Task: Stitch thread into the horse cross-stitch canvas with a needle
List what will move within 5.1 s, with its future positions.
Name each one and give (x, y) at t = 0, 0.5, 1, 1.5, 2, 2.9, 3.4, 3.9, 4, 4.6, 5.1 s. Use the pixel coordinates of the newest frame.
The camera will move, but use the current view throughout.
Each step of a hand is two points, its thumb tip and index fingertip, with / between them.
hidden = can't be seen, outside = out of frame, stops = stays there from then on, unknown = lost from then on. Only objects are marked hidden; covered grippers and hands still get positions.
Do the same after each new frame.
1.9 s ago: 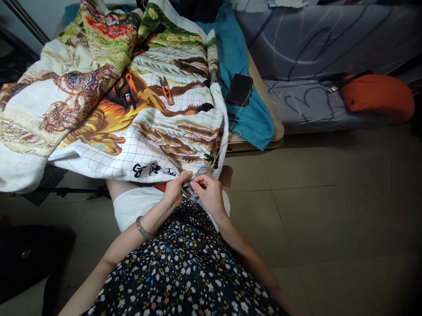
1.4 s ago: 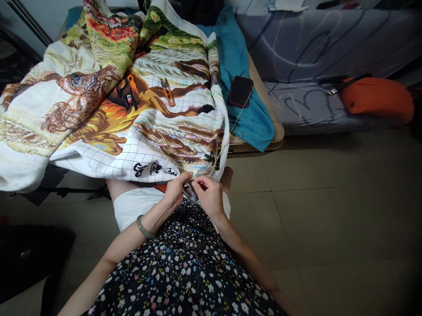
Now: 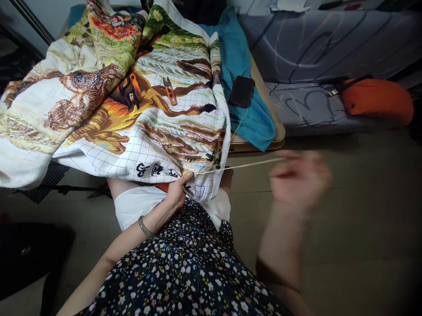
needle with pale yellow thread: (227, 176) (274, 180) (198, 177) (198, 176) (193, 180) (195, 176) (222, 180) (264, 185) (217, 179) (197, 176) (197, 176)

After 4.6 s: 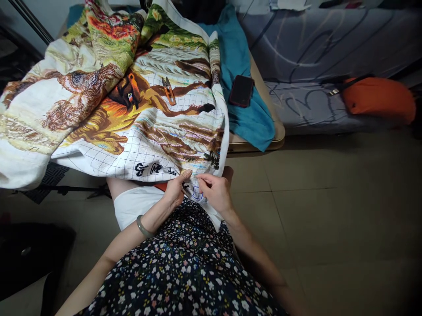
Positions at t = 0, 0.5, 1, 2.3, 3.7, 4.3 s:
needle with pale yellow thread: (196, 176) (196, 176) (193, 180) (193, 179) (268, 182) (199, 177)
right hand: (199, 179)/(193, 178) (198, 178)/(194, 179) (195, 181)/(194, 184) (195, 179)/(194, 181) (270, 170)/(267, 174) (201, 179)/(195, 178)

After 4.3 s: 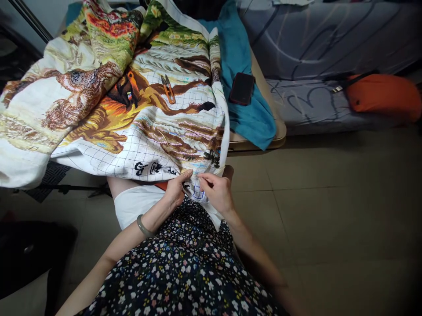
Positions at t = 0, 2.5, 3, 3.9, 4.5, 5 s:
needle with pale yellow thread: (198, 176) (275, 186) (198, 175) (198, 176) (194, 180) (194, 179)
right hand: (201, 178)/(195, 177) (276, 168)/(271, 168) (202, 178)/(195, 177) (200, 177)/(194, 178) (197, 180)/(195, 182) (196, 182)/(194, 181)

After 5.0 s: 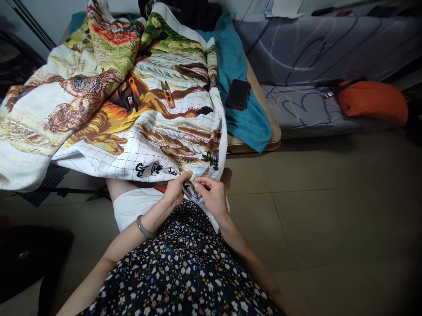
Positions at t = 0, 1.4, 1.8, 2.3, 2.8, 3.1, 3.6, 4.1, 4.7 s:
needle with pale yellow thread: (193, 181) (192, 180) (195, 177) (259, 165) (289, 185) (197, 180) (197, 178) stops
right hand: (195, 183)/(193, 183) (194, 180)/(192, 182) (195, 177)/(197, 177) (289, 164)/(281, 163) (315, 167)/(293, 166) (200, 183)/(194, 182) (201, 180)/(194, 179) stops

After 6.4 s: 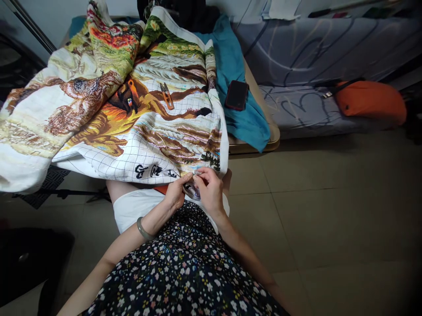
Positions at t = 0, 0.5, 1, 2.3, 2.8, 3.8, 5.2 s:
needle with pale yellow thread: (195, 175) (228, 177) (274, 179) (195, 179) (193, 183) (195, 179) (205, 177)
left hand: (194, 173)/(191, 175) (192, 172)/(188, 170) (193, 172)/(189, 171) (195, 173)/(192, 176) (193, 172)/(189, 175) (194, 172)/(191, 176) (198, 183)/(196, 182)

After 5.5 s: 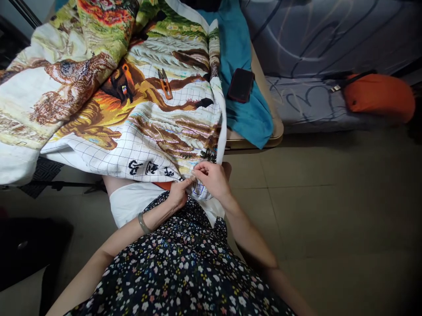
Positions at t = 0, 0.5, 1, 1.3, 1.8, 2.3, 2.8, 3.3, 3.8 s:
needle with pale yellow thread: (194, 171) (228, 171) (284, 170) (196, 178) (197, 177) (196, 175) (191, 179) (193, 178) (194, 176)

